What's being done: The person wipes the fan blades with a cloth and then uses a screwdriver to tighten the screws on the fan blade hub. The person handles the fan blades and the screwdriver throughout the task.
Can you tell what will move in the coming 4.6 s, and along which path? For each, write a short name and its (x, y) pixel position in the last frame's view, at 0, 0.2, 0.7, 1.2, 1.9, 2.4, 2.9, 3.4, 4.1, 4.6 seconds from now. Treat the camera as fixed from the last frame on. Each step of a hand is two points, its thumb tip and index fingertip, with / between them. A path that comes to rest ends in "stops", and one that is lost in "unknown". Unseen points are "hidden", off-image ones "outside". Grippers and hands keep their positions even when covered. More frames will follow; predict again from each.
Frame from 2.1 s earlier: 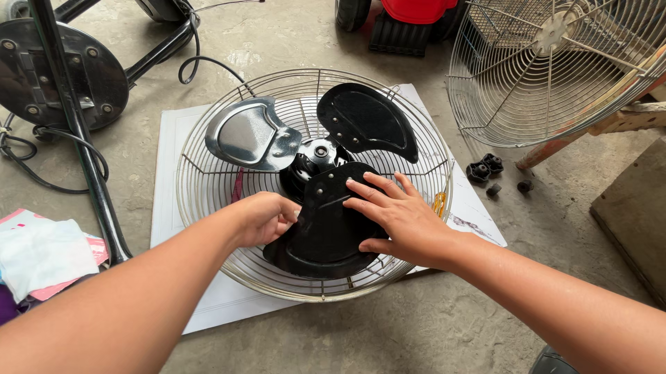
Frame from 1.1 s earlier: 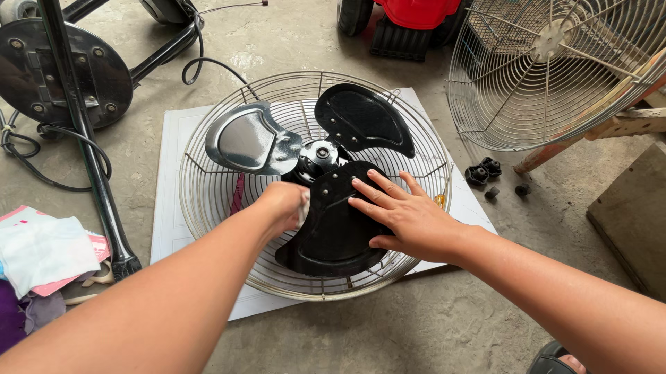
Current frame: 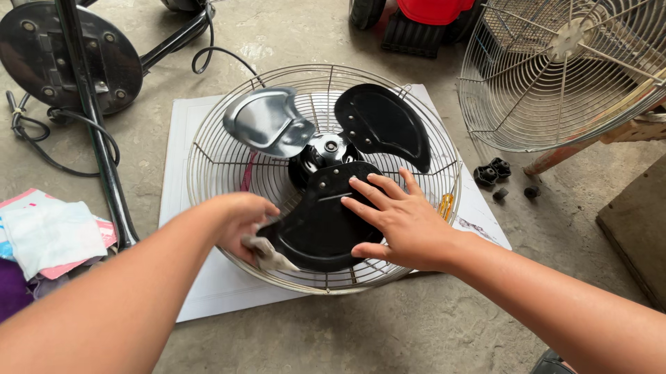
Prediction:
small dirty white cloth: (266, 251) (245, 229) (246, 172) (267, 169) (298, 165) (292, 180) (305, 177) (284, 198) (372, 218) (390, 231)
left hand: (277, 210)/(272, 229) (255, 193)/(254, 213) (243, 182)/(236, 178) (289, 194)/(297, 183) (302, 195)/(309, 179) (284, 234)/(296, 211) (311, 235)/(321, 195) (266, 252)/(286, 220) (356, 256)/(370, 207) (336, 206)/(330, 155)
right hand: (354, 254)/(343, 197) (349, 262)/(329, 203) (337, 265)/(328, 207) (339, 267)/(331, 208) (336, 267)/(330, 207) (338, 268)/(332, 208) (341, 268)/(337, 206) (343, 268)/(344, 200) (374, 228)/(367, 174) (397, 235)/(386, 229)

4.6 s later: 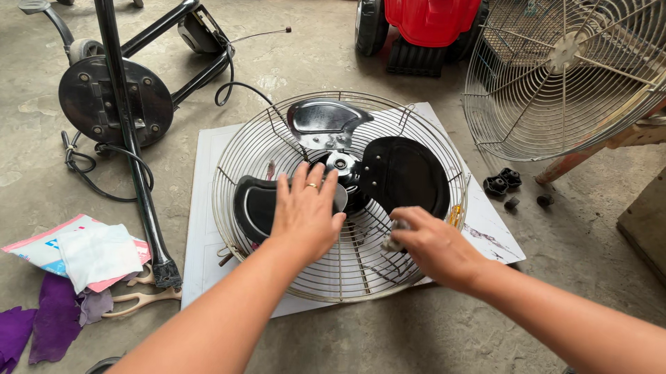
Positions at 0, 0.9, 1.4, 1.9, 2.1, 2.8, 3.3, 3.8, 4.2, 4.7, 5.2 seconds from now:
small dirty white cloth: (395, 236) (406, 170) (359, 230) (374, 214) (371, 242) (392, 198) (379, 173) (365, 211) (412, 161) (454, 200) (442, 199)
left hand: (342, 213)/(334, 166) (329, 210)/(321, 176) (328, 207)/(320, 174) unknown
right hand: (402, 239)/(392, 234) (410, 178)/(400, 172) (380, 242)/(361, 236) (397, 228)/(377, 221) (395, 247)/(376, 244) (390, 254)/(376, 205) (371, 222)/(373, 170) (375, 279)/(359, 228) (409, 175)/(417, 151) (447, 158)/(438, 195) (442, 177)/(429, 192)

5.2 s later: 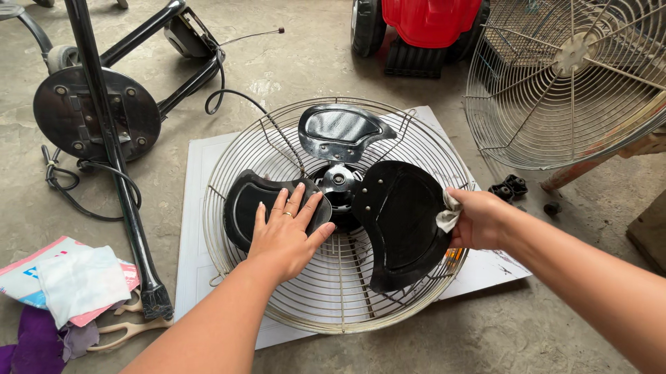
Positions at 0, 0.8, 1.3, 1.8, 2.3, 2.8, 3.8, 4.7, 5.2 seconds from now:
small dirty white cloth: (448, 213) (445, 240) (442, 224) (448, 231) (443, 214) (442, 190) (427, 161) (445, 207) (377, 218)
left hand: (331, 225)/(317, 193) (336, 225)/(316, 194) (334, 224)/(315, 192) (329, 223)/(313, 190) (326, 221)/(313, 189) (325, 224)/(315, 190) (324, 222)/(312, 189) (328, 243)/(318, 188) (357, 244)/(334, 205)
right hand: (448, 190)/(435, 206) (444, 225)/(441, 224) (441, 203)/(438, 209) (450, 217)/(447, 222) (444, 183)/(439, 207) (438, 174)/(424, 211) (415, 156)/(411, 166) (458, 206)/(451, 206) (388, 210)/(381, 204)

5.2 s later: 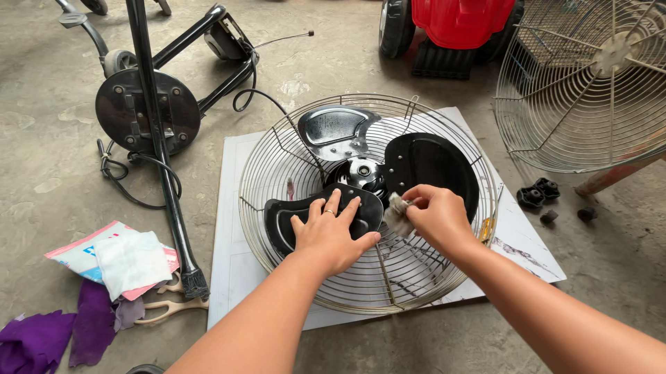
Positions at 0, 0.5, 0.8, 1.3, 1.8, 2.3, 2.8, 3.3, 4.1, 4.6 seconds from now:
small dirty white cloth: (398, 214) (377, 187) (375, 188) (381, 192) (379, 203) (377, 190) (376, 190) stops
left hand: (378, 238)/(355, 201) (376, 242)/(356, 202) (373, 242)/(355, 201) (371, 242)/(354, 201) (370, 244)/(354, 202) (370, 241)/(352, 201) (368, 242)/(352, 200) (353, 242)/(347, 199) (341, 240)/(347, 197) (345, 240)/(347, 196)
right hand: (409, 206)/(402, 200) (400, 222)/(377, 186) (413, 224)/(376, 202) (423, 226)/(377, 200) (415, 228)/(369, 207) (398, 225)/(375, 208) (410, 225)/(380, 205) (382, 225)/(365, 209) (386, 248)/(368, 201) (378, 260)/(364, 203)

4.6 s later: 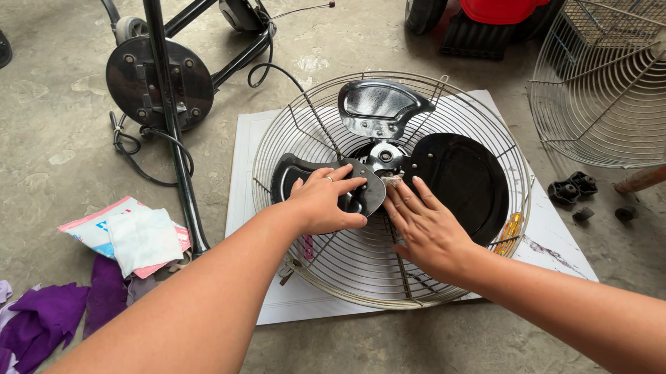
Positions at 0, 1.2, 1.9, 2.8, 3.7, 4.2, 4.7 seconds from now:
small dirty white cloth: (392, 181) (384, 176) (382, 179) (389, 202) (394, 235) (372, 252) (366, 257)
left hand: (360, 227)/(363, 181) (363, 227)/(363, 181) (356, 226)/(361, 180) (362, 226)/(364, 179) (391, 229)/(378, 187) (390, 229)/(378, 187) unknown
right hand: (394, 249)/(381, 189) (384, 239)/(377, 193) (380, 235)/(374, 182) (407, 207)/(392, 200) (426, 181)/(387, 211) (434, 185)/(387, 217) (415, 195)/(370, 216)

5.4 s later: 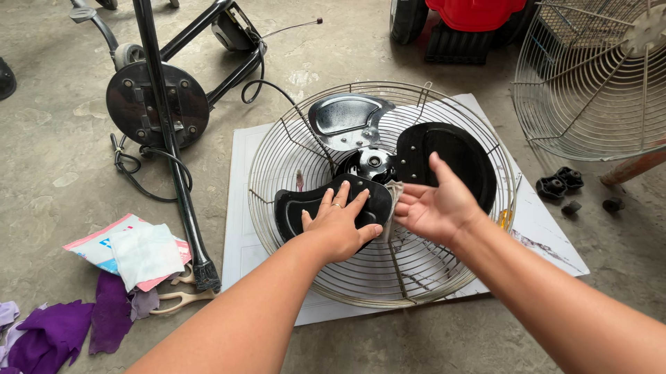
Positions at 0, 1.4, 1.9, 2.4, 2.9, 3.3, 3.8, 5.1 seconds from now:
small dirty white cloth: (391, 205) hidden (383, 179) (394, 191) (391, 242) (376, 181) (389, 182) (440, 195)
right hand: (435, 156)/(389, 188) (411, 160)/(352, 192) (428, 146)/(374, 184) (440, 144)/(385, 184) (432, 177)/(378, 222) (417, 142)/(357, 170) (436, 144)/(386, 180) (455, 161)/(425, 177)

